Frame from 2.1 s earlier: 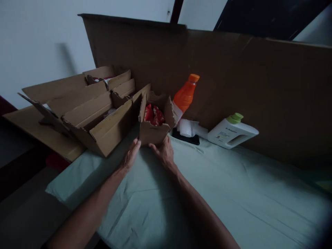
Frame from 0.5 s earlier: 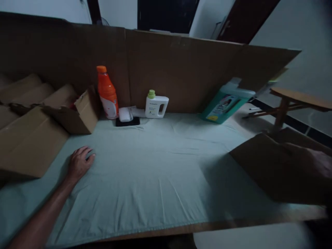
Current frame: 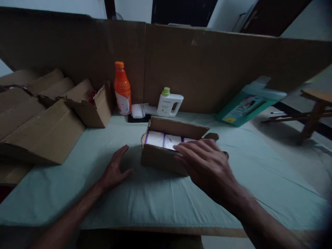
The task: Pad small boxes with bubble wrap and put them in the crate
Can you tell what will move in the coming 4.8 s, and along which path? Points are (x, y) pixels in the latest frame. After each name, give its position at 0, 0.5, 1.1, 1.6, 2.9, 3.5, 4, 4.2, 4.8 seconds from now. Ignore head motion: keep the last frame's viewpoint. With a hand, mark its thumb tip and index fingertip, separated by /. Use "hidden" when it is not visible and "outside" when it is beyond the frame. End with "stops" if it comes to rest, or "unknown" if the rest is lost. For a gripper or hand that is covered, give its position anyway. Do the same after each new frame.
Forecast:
cardboard box with white and purple packs: (174, 147) (164, 144) (147, 142) hidden (150, 135) (150, 135) (150, 135) (150, 135) (157, 137)
bubble wrap sheet: (150, 109) (150, 109) (150, 109) (160, 110) (183, 150) (152, 188) (155, 180) (153, 180) (154, 177)
left hand: (132, 167)/(128, 148) (140, 163)/(137, 147) (123, 158)/(121, 151) unknown
right hand: (180, 157)/(173, 154) (203, 149)/(194, 146) unknown

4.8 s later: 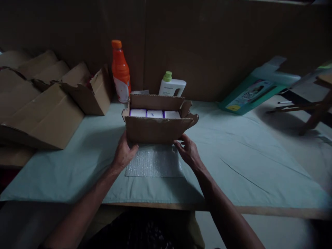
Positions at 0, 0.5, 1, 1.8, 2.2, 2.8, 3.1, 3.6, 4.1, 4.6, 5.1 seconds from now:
cardboard box with white and purple packs: (157, 122) (158, 122) (158, 122) (158, 122) (158, 122) (158, 122) (164, 118) (103, 127) (64, 119) stops
bubble wrap sheet: (154, 161) (154, 164) (150, 166) (157, 112) (157, 111) (157, 114) (162, 108) (103, 121) (62, 116) (56, 112) (56, 112)
left hand: (135, 144)/(128, 128) (138, 174)/(143, 168) (131, 169)/(132, 172) unknown
right hand: (175, 140)/(175, 134) (176, 169)/(171, 164) (170, 166)/(169, 165) (184, 115)/(178, 117) (182, 114)/(184, 118) (188, 138)/(189, 129) (182, 128)/(185, 124) (130, 128)/(132, 120) unknown

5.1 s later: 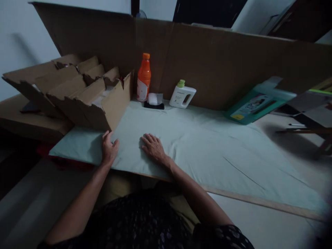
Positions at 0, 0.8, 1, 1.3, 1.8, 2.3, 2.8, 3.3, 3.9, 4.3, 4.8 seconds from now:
bubble wrap sheet: (103, 98) (103, 98) (103, 98) (103, 98) (103, 98) (103, 98) (103, 98) (103, 98) (107, 108) (104, 101) (109, 102)
left hand: (117, 139)/(115, 132) (114, 140)/(117, 136) (114, 141)/(117, 136) (114, 140)/(117, 136) (116, 141)/(119, 137) (142, 126)/(145, 124) (147, 128)/(147, 126) (146, 127)/(147, 126) (146, 128)/(147, 126) (129, 113)/(135, 110) (103, 102)/(105, 103)
right hand: (142, 147)/(141, 138) (147, 149)/(143, 141) (147, 149)/(143, 141) (147, 149)/(143, 141) (148, 149)/(144, 141) (152, 151)/(146, 141) unknown

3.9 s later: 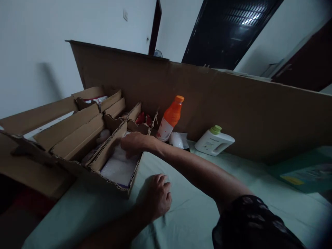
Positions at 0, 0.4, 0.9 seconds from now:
bubble wrap sheet: (121, 163) (120, 157) (125, 155)
left hand: (169, 192)/(171, 188) (167, 208)/(176, 204) (118, 157)/(120, 158)
right hand: (129, 155)/(124, 150) (126, 145)/(129, 141) (132, 143)/(126, 138)

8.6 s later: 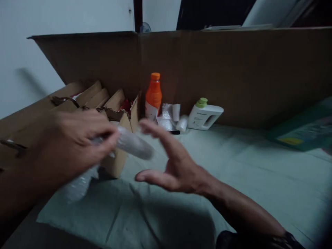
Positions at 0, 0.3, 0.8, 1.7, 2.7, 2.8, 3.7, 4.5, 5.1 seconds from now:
cardboard box with white and purple packs: (117, 152) (117, 152) (117, 152) (117, 152) (92, 172) (94, 177) (208, 190) (202, 148) (198, 148)
bubble wrap sheet: hidden (130, 188) (174, 155) (172, 117) (177, 113) stops
right hand: (142, 163)/(141, 125) (172, 130)/(171, 121) (173, 167)/(170, 137) (170, 118)/(170, 115) (127, 155)/(127, 157) (129, 163)/(129, 165) (248, 216)/(225, 196) (229, 149)/(219, 151) unknown

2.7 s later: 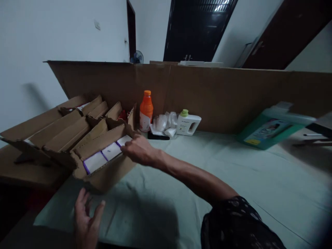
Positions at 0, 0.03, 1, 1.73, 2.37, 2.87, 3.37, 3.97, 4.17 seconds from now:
cardboard box with white and purple packs: (104, 158) (106, 160) (184, 172) (184, 146) (181, 146) stops
bubble wrap sheet: (156, 130) (156, 130) (156, 130) (156, 130) (155, 129) (147, 128) (119, 178) (182, 196) (177, 195)
left hand: (104, 198)/(86, 187) (105, 199)/(88, 187) (164, 199)/(151, 178) (149, 147)/(148, 145) (158, 132)/(157, 135) (142, 131)/(140, 136) (109, 180)/(109, 184) (155, 200)/(153, 204) (150, 192)/(145, 193)
right hand: (127, 151)/(126, 153) (128, 157)/(128, 159) (219, 194)/(205, 184) (204, 146)/(198, 149) unknown

